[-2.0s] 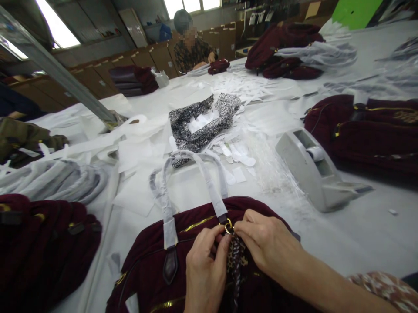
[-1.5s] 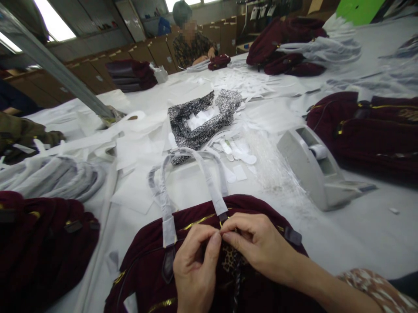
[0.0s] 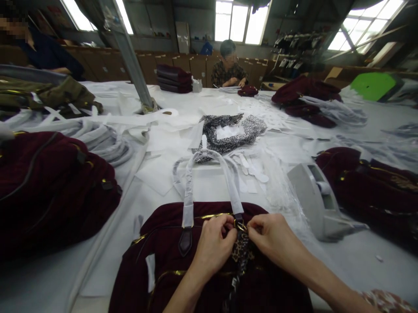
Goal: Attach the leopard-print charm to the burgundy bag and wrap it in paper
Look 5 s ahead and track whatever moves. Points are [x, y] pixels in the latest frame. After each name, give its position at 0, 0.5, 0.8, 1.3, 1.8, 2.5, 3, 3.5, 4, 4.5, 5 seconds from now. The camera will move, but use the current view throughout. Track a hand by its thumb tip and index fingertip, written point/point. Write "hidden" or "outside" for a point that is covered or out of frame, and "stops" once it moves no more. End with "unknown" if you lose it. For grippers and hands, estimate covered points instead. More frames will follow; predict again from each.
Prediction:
left hand: [233, 230]/[238, 226] [231, 227]/[240, 225] [231, 228]/[240, 222] [228, 228]/[235, 227] [226, 224]/[232, 229] [217, 213]/[219, 216] [215, 210]/[216, 210] [231, 219]/[230, 217] [230, 218]/[232, 223] [233, 225]/[237, 231] [233, 226]/[235, 232]
right hand: [254, 229]/[251, 240] [246, 225]/[248, 239] [252, 229]/[252, 240] [246, 224]/[245, 235] [243, 223]/[240, 233] [259, 230]/[256, 240] [268, 230]/[266, 231] [247, 220]/[247, 216] [241, 225]/[238, 221] [238, 225]/[236, 225] [238, 228]/[235, 230]

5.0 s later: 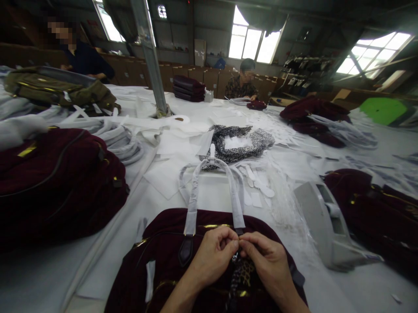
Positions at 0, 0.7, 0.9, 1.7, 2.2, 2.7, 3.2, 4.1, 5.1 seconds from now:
leopard-print charm with gold ring and braided strap: [241, 272] [239, 269] [238, 269] [236, 265] [235, 274] [241, 269] [245, 291] [236, 281] hidden
left hand: [238, 241]/[240, 247] [237, 240]/[236, 248] [237, 241]/[237, 249] [222, 220]/[226, 223] [227, 290]/[225, 262] [245, 303]/[241, 262] outside/[251, 301] outside [161, 181]/[153, 180]
right hand: [243, 243]/[239, 244] [244, 240]/[240, 247] [242, 241]/[238, 246] [250, 249]/[252, 259] [235, 261]/[244, 256] [254, 257]/[251, 272] [246, 276]/[250, 291] [243, 302]/[236, 292] unknown

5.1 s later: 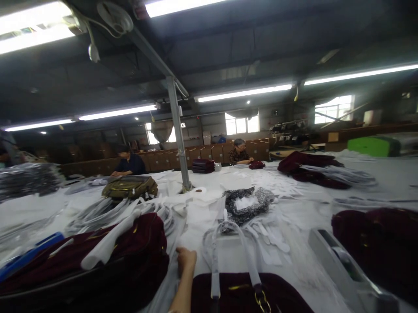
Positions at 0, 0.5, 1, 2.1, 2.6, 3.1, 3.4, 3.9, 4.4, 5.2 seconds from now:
leopard-print charm with gold ring and braided strap: hidden hidden outside outside outside outside [280, 304] outside outside outside
white wrapping paper sheet: [191, 240] [184, 251] outside hidden outside outside outside outside outside outside
left hand: [192, 247]/[185, 247] [188, 264]/[182, 252] outside unknown

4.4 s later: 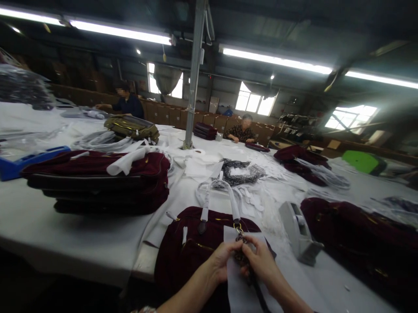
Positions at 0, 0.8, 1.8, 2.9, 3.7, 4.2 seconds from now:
white wrapping paper sheet: [247, 274] [249, 268] [238, 262] [232, 279] [226, 277] [232, 277]
left hand: [241, 242]/[246, 249] [243, 246]/[242, 242] [248, 251]/[247, 252] [239, 249]/[237, 253] [226, 253]/[222, 260] [230, 246]/[231, 252]
right hand: [241, 243]/[242, 238] [259, 268]/[259, 259] [252, 273]/[240, 259] [262, 263]/[256, 269] [234, 243]/[239, 256] [234, 239]/[238, 248]

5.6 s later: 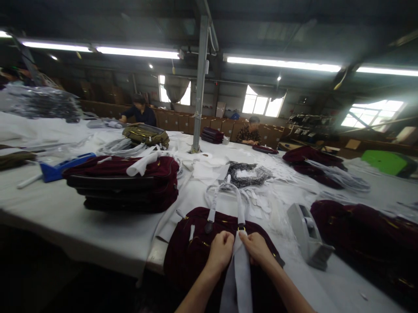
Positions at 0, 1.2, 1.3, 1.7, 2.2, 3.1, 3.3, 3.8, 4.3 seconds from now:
white wrapping paper sheet: [237, 276] [233, 270] [233, 269] [234, 270] [237, 272] [237, 261] [237, 260] [237, 261] [239, 270]
piece of clear tape: hidden hidden hidden hidden hidden hidden hidden [327, 253] [295, 255]
left hand: [236, 238]/[237, 243] [241, 243]/[241, 244] [240, 243]/[241, 244] [244, 239]/[243, 242] [243, 241]/[242, 244] stops
right hand: [241, 231]/[245, 251] [252, 230]/[248, 241] [250, 232]/[247, 240] [242, 235]/[241, 241] [244, 233]/[242, 241] [322, 236]/[322, 243] [321, 236]/[321, 241] [330, 252]/[327, 258] [298, 257]/[296, 263]

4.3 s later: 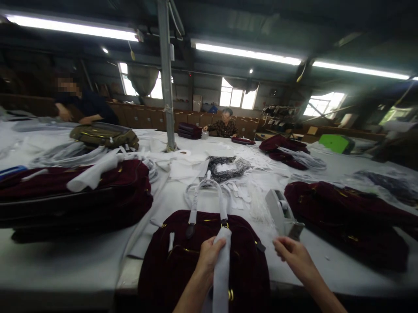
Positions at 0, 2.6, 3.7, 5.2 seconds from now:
white wrapping paper sheet: [222, 270] [216, 272] [215, 281] [216, 286]
left hand: [226, 240]/[226, 242] [223, 239]/[228, 245] [206, 271]/[213, 273] [207, 306]/[211, 278]
right hand: [275, 242]/[274, 247] [232, 244]/[232, 248] [212, 271]/[214, 283] [212, 276]/[214, 286]

